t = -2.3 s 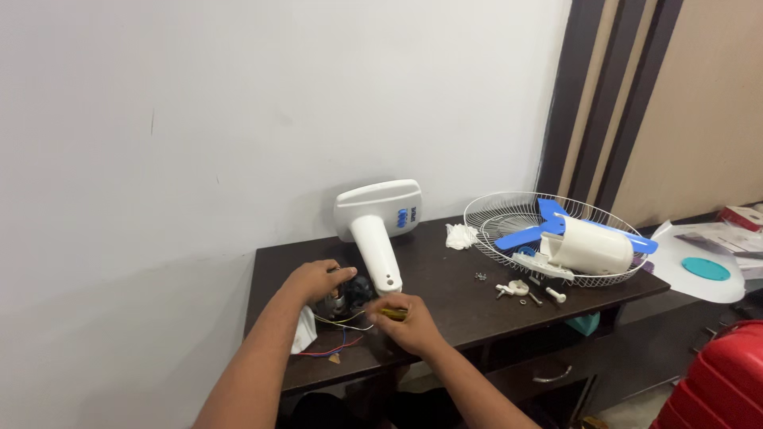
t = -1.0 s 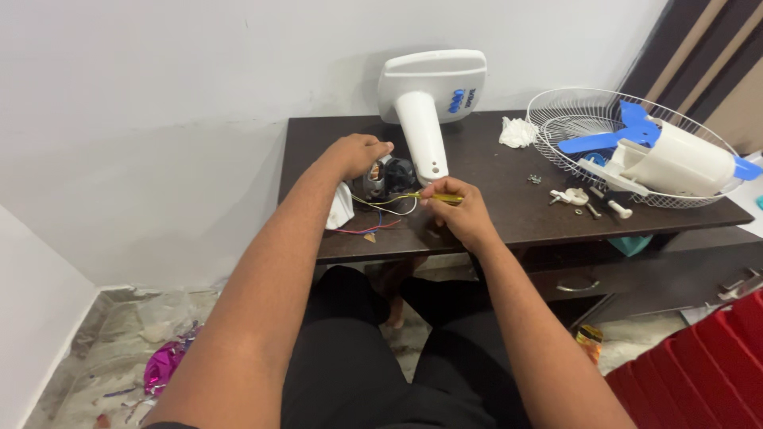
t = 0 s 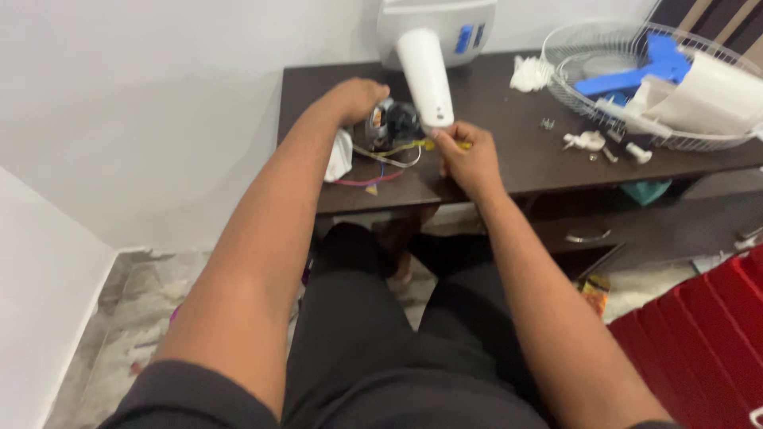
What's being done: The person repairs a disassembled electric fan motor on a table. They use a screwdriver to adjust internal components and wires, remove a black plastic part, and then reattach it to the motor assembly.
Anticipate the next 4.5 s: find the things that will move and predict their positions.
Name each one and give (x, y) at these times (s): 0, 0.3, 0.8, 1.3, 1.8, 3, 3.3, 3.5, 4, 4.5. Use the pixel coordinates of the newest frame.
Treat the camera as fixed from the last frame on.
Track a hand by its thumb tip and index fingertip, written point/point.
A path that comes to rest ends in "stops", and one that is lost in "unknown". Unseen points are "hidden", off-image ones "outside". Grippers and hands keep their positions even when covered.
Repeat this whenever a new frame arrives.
yellow-handled screwdriver: (434, 144) (430, 149) (432, 149) (436, 145) (437, 147) (415, 155) hidden hidden hidden hidden
right hand: (434, 134)/(436, 146) (437, 134)/(432, 146) (434, 138)/(429, 147) (428, 147)/(424, 144) (429, 150)/(435, 143) (399, 158)/(413, 149) (389, 152)/(406, 158) (390, 146)/(408, 161) (399, 140)/(407, 155) (396, 135)/(407, 154)

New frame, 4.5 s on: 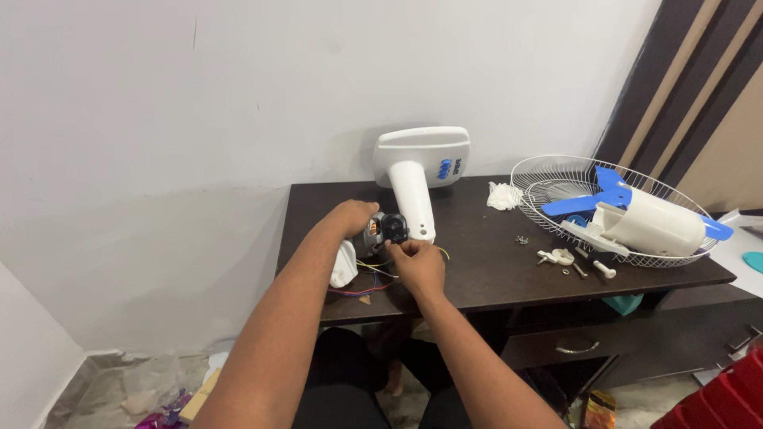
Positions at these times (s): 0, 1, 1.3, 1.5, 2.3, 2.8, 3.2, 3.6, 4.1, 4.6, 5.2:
right hand: (389, 244)/(398, 261) (393, 250)/(399, 264) (391, 249)/(398, 264) (395, 249)/(400, 261) (420, 241)/(423, 245) (425, 239)/(430, 232) (473, 255)/(485, 228) (489, 277)/(503, 257) (485, 279)/(499, 259) (482, 272)/(503, 254) (484, 279)/(494, 260)

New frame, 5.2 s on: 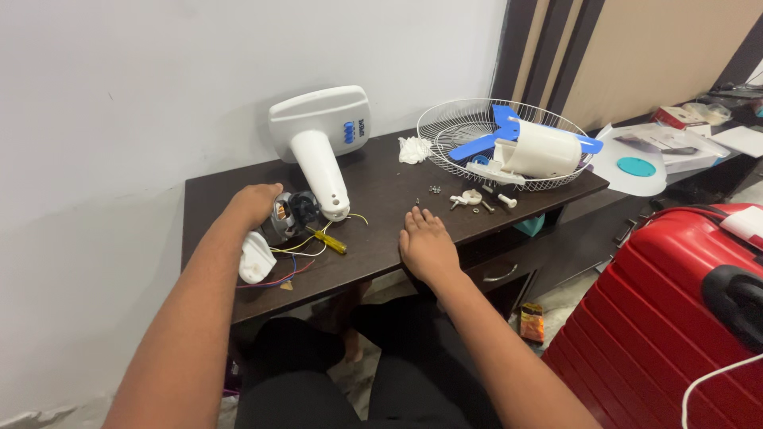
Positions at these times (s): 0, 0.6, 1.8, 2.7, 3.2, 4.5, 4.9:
right hand: (404, 232)/(411, 212) (395, 230)/(411, 205) (397, 216)/(418, 198) stops

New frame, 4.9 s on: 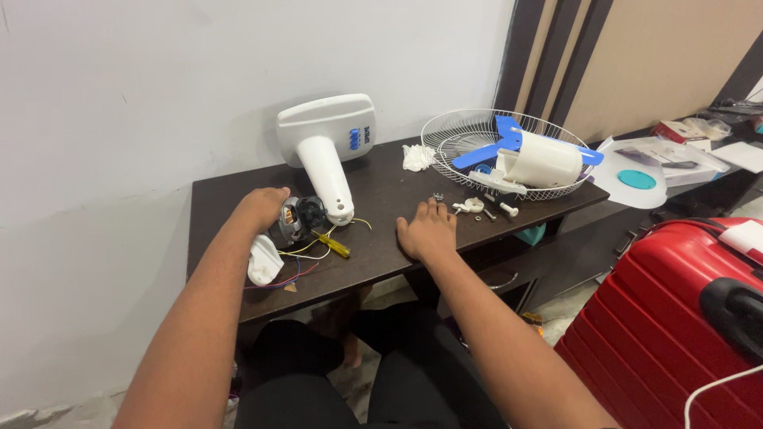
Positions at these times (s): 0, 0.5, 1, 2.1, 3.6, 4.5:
fan motor with black gearbox and wires: (296, 219) (296, 218) (296, 218) (295, 214) (291, 199) (296, 206)
left hand: (284, 193)/(281, 199) (284, 191)/(282, 197) (284, 190)/(282, 199) (283, 190)/(282, 195) (277, 179)/(276, 180) (283, 183)/(281, 184)

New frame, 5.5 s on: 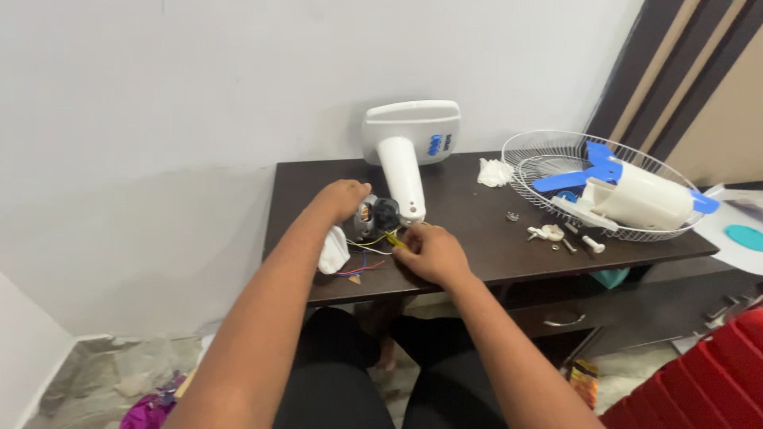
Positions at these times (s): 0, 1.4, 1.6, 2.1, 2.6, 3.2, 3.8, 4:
yellow-handled screwdriver: (396, 241) (395, 188) (396, 188) (390, 192) (390, 201) (388, 202) (398, 203) (409, 205)
left hand: (364, 185)/(361, 193) (370, 189)/(366, 195) (370, 188)/(365, 196) (366, 187)/(361, 187) (364, 185)/(365, 186) (368, 188)/(372, 189) (372, 182)/(374, 191) (385, 189)/(376, 190)
right hand: (396, 250)/(409, 246) (380, 224)/(391, 202) (383, 223)/(393, 202) (378, 233)/(385, 210) (379, 230)/(394, 218) (374, 234)/(394, 225) (376, 231)/(395, 222) (391, 213)/(398, 204)

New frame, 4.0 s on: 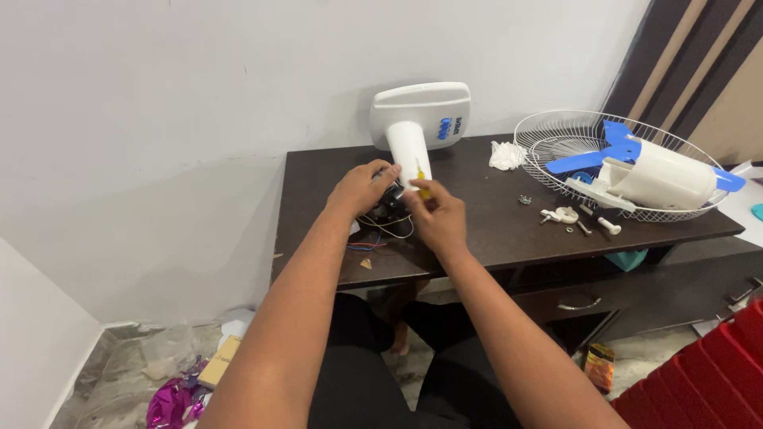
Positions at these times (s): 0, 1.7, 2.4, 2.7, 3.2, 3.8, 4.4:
yellow-handled screwdriver: (423, 186) hidden (437, 204) (437, 203) (447, 206) (450, 200) (433, 214)
left hand: (398, 169)/(388, 170) (385, 183)/(372, 180) (384, 168)/(384, 168) (390, 172)/(384, 165) (427, 211)/(390, 172) (411, 207)/(382, 172) (411, 207)/(385, 190)

